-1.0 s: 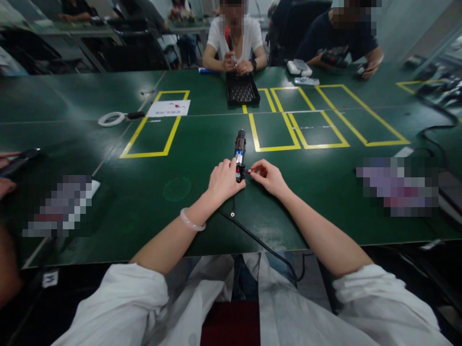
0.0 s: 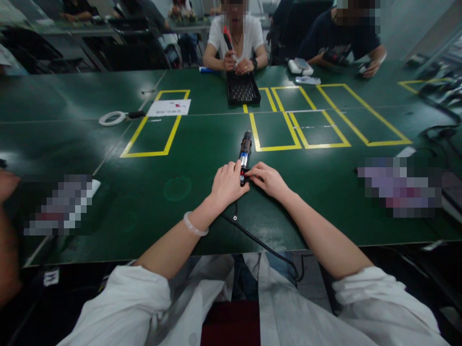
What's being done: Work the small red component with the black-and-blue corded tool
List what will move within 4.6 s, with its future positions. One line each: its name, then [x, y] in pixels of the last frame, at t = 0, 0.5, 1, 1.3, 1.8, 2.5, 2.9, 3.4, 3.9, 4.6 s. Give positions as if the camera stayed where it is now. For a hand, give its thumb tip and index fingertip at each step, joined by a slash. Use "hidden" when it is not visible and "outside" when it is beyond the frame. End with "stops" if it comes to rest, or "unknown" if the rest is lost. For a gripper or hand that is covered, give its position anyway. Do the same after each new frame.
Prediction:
black-and-blue corded electric screwdriver: [245, 157] [245, 156] [239, 154] [212, 149] [153, 145] [139, 141] stops
small red component: [245, 174] [245, 176] [238, 173] [211, 169] [152, 163] [139, 160] [140, 161] [137, 152] [239, 176] [242, 179]
left hand: [246, 182]/[240, 163] [248, 179]/[240, 162] [239, 175]/[233, 158] [213, 170]/[206, 154] [157, 162]/[145, 152] [144, 160]/[130, 149] [144, 163]/[134, 157] [144, 153]/[138, 151] [240, 174]/[244, 159] [244, 179]/[242, 178]
right hand: [251, 177]/[245, 176] [249, 178]/[245, 175] [252, 175]/[246, 172] [252, 173]/[248, 171] [250, 171]/[247, 170] [249, 170]/[247, 170] [250, 170]/[248, 171] [248, 171]/[247, 173] [243, 183]/[242, 173] [243, 183]/[243, 177]

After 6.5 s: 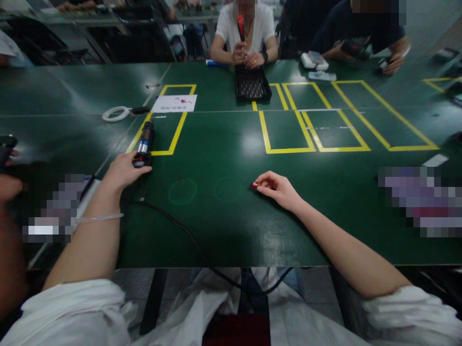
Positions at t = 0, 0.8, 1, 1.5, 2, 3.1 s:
black-and-blue corded electric screwdriver: hidden [238, 163] [250, 164] [256, 167] [256, 168] [192, 153]
small red component: [254, 185] [253, 185] [255, 184] [254, 185] [255, 185] [190, 171]
right hand: [257, 189]/[257, 184] [257, 189]/[258, 187] [258, 188]/[259, 187] [259, 189]/[259, 189] [261, 185]/[260, 188] [267, 179]/[265, 181]

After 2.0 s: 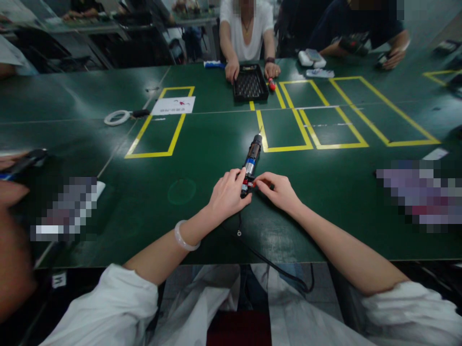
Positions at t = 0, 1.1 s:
black-and-blue corded electric screwdriver: [250, 166] [189, 154]
small red component: [251, 184] [188, 171]
left hand: [249, 193]/[247, 170] [193, 172]/[184, 157]
right hand: [257, 183]/[256, 187] [263, 177]/[261, 179]

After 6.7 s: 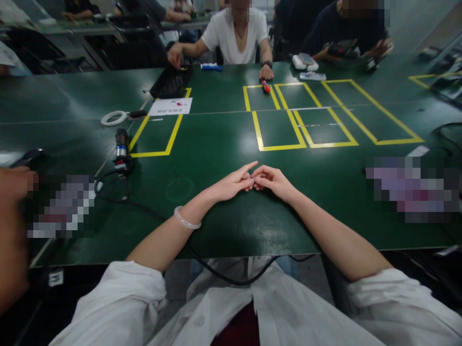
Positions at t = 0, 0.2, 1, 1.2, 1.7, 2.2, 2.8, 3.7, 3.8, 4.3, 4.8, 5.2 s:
black-and-blue corded electric screwdriver: [123, 152] [123, 152] [123, 152] [123, 152] [123, 152] [121, 150] [142, 151] [243, 162] stops
small red component: [253, 180] [252, 177] [250, 179] [251, 180] [251, 179] [250, 180] [248, 180] [250, 178] [249, 178] [248, 180] [250, 179] [239, 180]
left hand: [256, 182]/[259, 163] [253, 177]/[253, 175] [251, 183]/[249, 178] [251, 183]/[249, 178] [240, 174]/[240, 170] [140, 160]/[113, 153] [165, 165]/[143, 159] [247, 187]/[242, 166] [247, 188]/[242, 166] [247, 187]/[241, 166] [251, 182]/[242, 165] [240, 183]/[237, 162]

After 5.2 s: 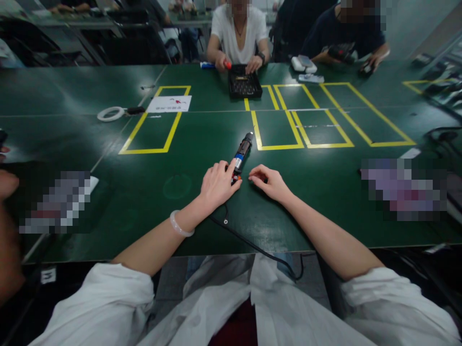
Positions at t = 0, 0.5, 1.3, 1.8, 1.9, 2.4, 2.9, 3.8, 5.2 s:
black-and-blue corded electric screwdriver: [240, 159] [175, 147] [141, 140] [141, 140] [141, 139] [141, 138] [141, 139] stops
small red component: [238, 178] [174, 164] [143, 154] [143, 153] [143, 153] [142, 151] [142, 152] [182, 153] [244, 179]
left hand: [238, 180]/[236, 160] [180, 164]/[170, 152] [150, 154]/[134, 146] [148, 155]/[132, 149] [149, 155]/[134, 150] [147, 156]/[136, 153] [148, 157]/[134, 152] [183, 152]/[182, 149] [246, 184]/[244, 178]

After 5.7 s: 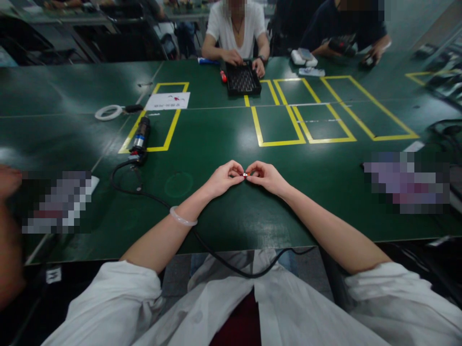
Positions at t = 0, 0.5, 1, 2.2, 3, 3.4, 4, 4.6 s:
black-and-blue corded electric screwdriver: [139, 140] [139, 140] [139, 140] [152, 140] [252, 158] [251, 159] [252, 157] [181, 145]
small red component: [245, 175] [246, 176] [246, 176] [244, 176] [253, 174] [251, 174] [252, 175] [178, 161]
left hand: [246, 179]/[243, 173] [246, 181]/[244, 174] [246, 178]/[244, 173] [165, 161]/[153, 154] [251, 184]/[248, 165] [251, 184]/[247, 164] [253, 178]/[246, 159] [185, 163]/[174, 147]
right hand: [246, 179]/[247, 175] [248, 181]/[247, 176] [249, 180]/[247, 176] [247, 181]/[247, 176] [255, 178]/[257, 176] [254, 178]/[254, 177] [255, 173]/[255, 174] [254, 176]/[252, 172]

